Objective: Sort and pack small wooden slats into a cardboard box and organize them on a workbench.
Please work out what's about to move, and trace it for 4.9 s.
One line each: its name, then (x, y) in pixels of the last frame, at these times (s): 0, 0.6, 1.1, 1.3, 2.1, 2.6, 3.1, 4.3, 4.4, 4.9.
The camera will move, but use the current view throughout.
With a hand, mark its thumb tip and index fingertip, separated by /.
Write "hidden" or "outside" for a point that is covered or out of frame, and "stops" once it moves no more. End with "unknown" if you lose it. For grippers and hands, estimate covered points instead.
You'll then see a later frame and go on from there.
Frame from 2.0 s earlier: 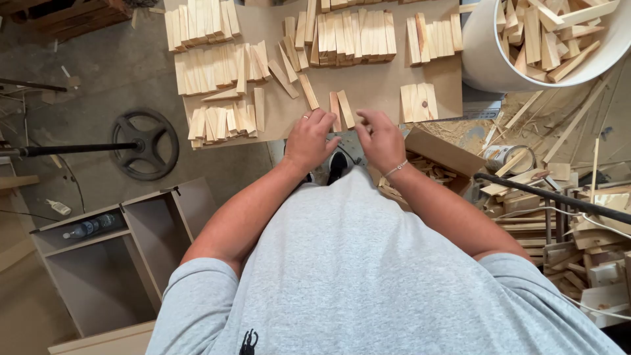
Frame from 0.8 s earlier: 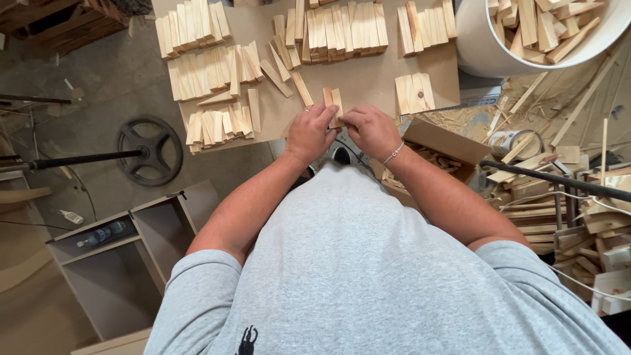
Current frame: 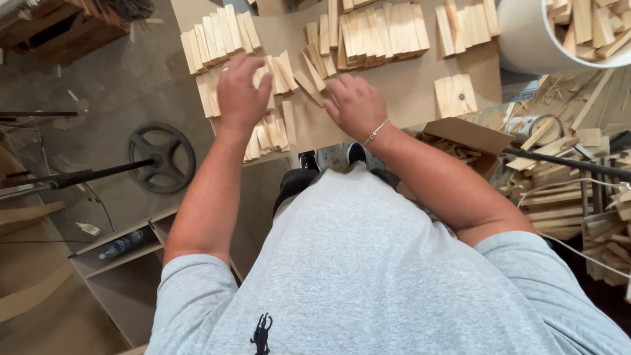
pale wooden slat: hidden (353, 68) (382, 105) (380, 106) (390, 116) (431, 97) (435, 92) (437, 98) stops
pale wooden slat: hidden hidden (332, 137) (339, 138) (331, 120) (335, 124) (334, 125) (354, 113) (354, 115) (346, 112)
left hand: (271, 73)/(268, 64) (286, 83)/(288, 66) (330, 132)/(329, 133) (339, 127)/(335, 130) (350, 141)/(342, 130) (350, 142)/(341, 131) (347, 145)/(337, 127) (351, 139)/(347, 133) (353, 140)/(347, 129) (345, 124)/(343, 120)
right hand: (325, 102)/(331, 92) (360, 89)/(364, 84) (390, 119)/(391, 117) (386, 120)/(391, 115) (396, 135)/(394, 130) (416, 124)/(422, 107) (420, 128)/(424, 104) (380, 144)/(383, 132) (378, 156)/(379, 147) (383, 165)/(386, 164)

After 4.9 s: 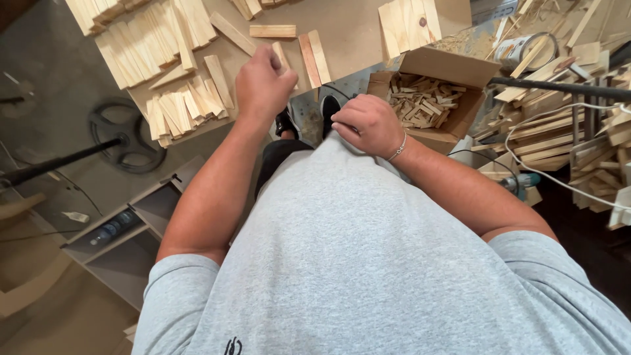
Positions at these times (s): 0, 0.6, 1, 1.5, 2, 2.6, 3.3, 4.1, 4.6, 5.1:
tan wooden slat: (273, 31) (273, 31) (273, 31) (273, 31) (273, 31) (270, 29) (345, 47) (344, 47) (329, 53) (328, 55)
tapered wooden slat: (234, 35) (234, 35) (234, 35) (234, 35) (234, 35) (252, 37) (276, 40) (281, 75) (300, 64) (299, 66)
pale wooden slat: (283, 62) (364, 52) (374, 43) (377, 36) stops
left hand: (283, 77)/(279, 72) (355, 75)/(355, 70) (358, 65)/(369, 60) (362, 57)/(371, 47) (260, 53)/(273, 35) (223, 47)/(235, 12) (268, 36)/(271, 36) (277, 68)/(276, 74) (313, 95)/(307, 74) (318, 93)/(308, 79)
right hand: (331, 122)/(335, 121) (363, 72)/(376, 74) (373, 90)/(387, 95) (371, 84)/(378, 70) (367, 87)/(369, 89) (289, 43)/(287, 29) (359, 58)/(359, 63) (344, 75)/(349, 68) (334, 89)/(332, 72) (335, 81)/(326, 64)

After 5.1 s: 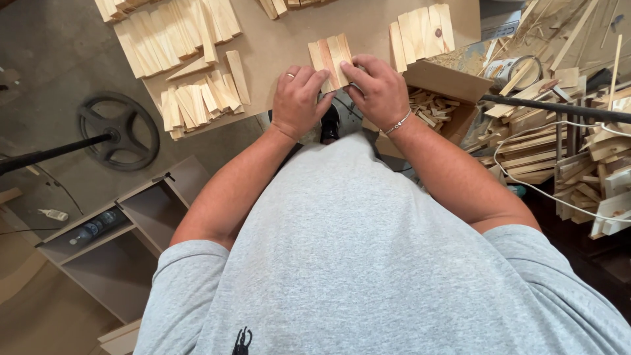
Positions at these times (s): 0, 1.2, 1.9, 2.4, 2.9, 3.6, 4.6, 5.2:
pale wooden slat: (336, 62) (335, 62) (334, 59) (348, 55) (348, 42) (271, 36) (349, 90) hidden
tan wooden slat: (345, 55) (344, 57) (344, 55) (358, 51) (357, 35) hidden hidden hidden
tapered wooden slat: (317, 64) (316, 63) (315, 62) (311, 61) (305, 47) (268, 37) hidden hidden
left hand: (335, 91)/(326, 77) (327, 93)/(325, 76) (328, 91)/(325, 76) (321, 91)/(315, 82) (306, 78)/(299, 69) (264, 64)/(265, 48) (316, 125)/(319, 103) (258, 112)/(260, 106)
right hand: (350, 81)/(344, 64) (340, 90)/(345, 68) (339, 86)/(335, 68) (350, 83)/(350, 63) (356, 66)/(364, 52) (271, 61)/(280, 47) (332, 81)/(343, 65) (452, 10)/outside

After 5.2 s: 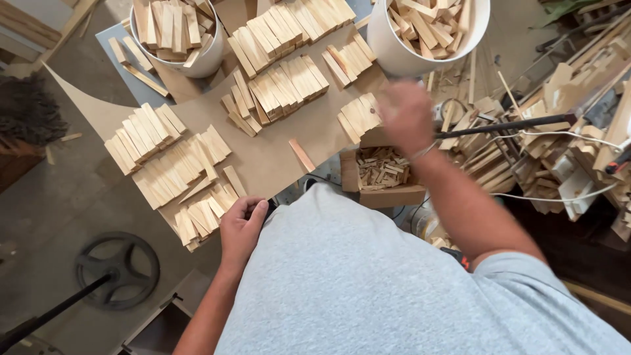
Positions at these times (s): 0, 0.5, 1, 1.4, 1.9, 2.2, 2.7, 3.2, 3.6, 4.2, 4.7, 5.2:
pale wooden slat: (348, 128) (348, 128) (348, 128) (348, 128) (352, 130) (354, 124) (339, 118) (215, 64) hidden hidden hidden hidden
knotted wooden slat bunch: (372, 109) (373, 105) (371, 107) (374, 102) (369, 102) (374, 98) (368, 99) (382, 102) (371, 128) (261, 79) outside hidden
left hand: (265, 203)/(264, 198) (298, 201)/(293, 196) (300, 203)/(298, 200) (307, 199)/(300, 196) (373, 147)/(353, 137) (372, 145)/(352, 134) (352, 140)/(340, 132) (217, 79)/(215, 77) outside (84, 45)/(91, 53) (73, 229)/(79, 226) (111, 224)/(116, 223)
right hand: (378, 97)/(380, 89) (361, 138)/(373, 113) (376, 126)/(374, 114) (388, 112)/(383, 103) (381, 112)/(381, 98) (369, 134)/(378, 102) (373, 112)/(377, 96) (384, 115)/(393, 101) (369, 142)/(378, 127) (257, 92)/(260, 76) (150, 5)/outside (163, 63)/(157, 35)

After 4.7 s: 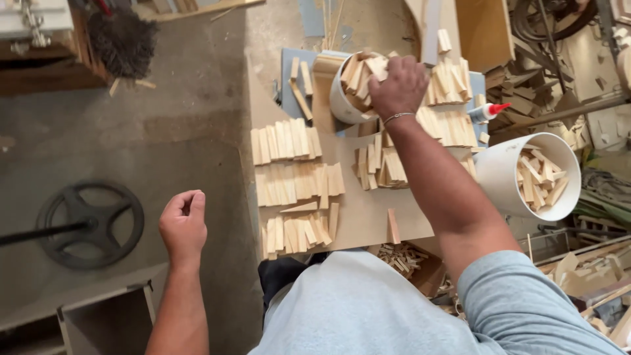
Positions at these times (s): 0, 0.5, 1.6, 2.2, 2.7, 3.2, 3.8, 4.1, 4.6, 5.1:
pale wooden slat: hidden hidden hidden (354, 187) (403, 221) (411, 221) (405, 231) (412, 232) stops
tapered wooden slat: hidden hidden hidden hidden (358, 204) (358, 204) (373, 209) (405, 220) (412, 228) (413, 228)
pair of thin wooden slats: (363, 170) (363, 170) (356, 171) (343, 194) stops
left hand: (197, 196)/(201, 195) (234, 210)/(237, 211) (282, 227)/(282, 226) (305, 235)/(306, 232) (337, 241)/(335, 238) (367, 231)/(367, 221) (374, 228)/(373, 217) (408, 237)/(401, 231) (419, 247)/(418, 241) (411, 250)/(405, 246)
right hand: (376, 75)/(388, 72) (376, 122)/(388, 104) (348, 187)/(348, 176) (353, 201)/(360, 191) (411, 231)/(408, 228) (408, 235)/(416, 230) (408, 247)/(408, 238) (425, 238)/(421, 229) (419, 241)/(416, 232) (419, 241)/(418, 233)

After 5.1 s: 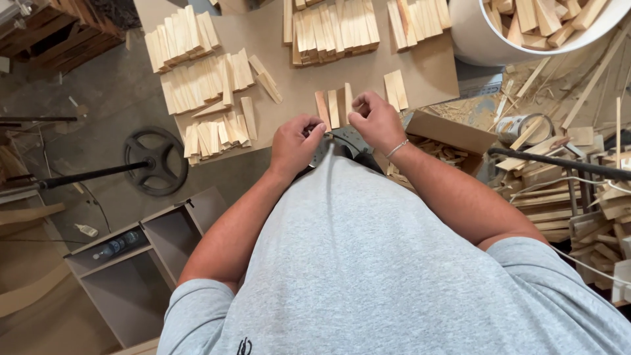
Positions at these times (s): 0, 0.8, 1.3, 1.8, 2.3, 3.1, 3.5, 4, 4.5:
pale wooden slat: (391, 92) (391, 92) (391, 92) (391, 92) (391, 92) (390, 92) (377, 97) stops
pale wooden slat: (400, 89) (400, 89) (400, 89) (400, 89) (400, 89) (400, 89) (387, 94) stops
pale wooden slat: (333, 108) (332, 108) (329, 109) (330, 110) (330, 110) (334, 102) (365, 92) (364, 94) (362, 103)
tapered wooden slat: (348, 102) (340, 103) (338, 106) (337, 107) (339, 106) (342, 106) (371, 95) stops
left hand: (326, 126)/(324, 124) (335, 130)/(330, 111) (334, 130)/(328, 114) (334, 133)/(330, 116) (331, 138)/(326, 115) (342, 132)/(338, 111) (376, 123)/(370, 104) (376, 124)/(367, 105) (295, 104)/(285, 99)
right hand: (350, 116)/(353, 107) (343, 127)/(340, 111) (344, 127)/(340, 118) (344, 130)/(339, 115) (341, 126)/(338, 120) (391, 118)/(398, 100) (384, 116)/(387, 106) (384, 115)/(390, 105) (409, 111)/(421, 94)

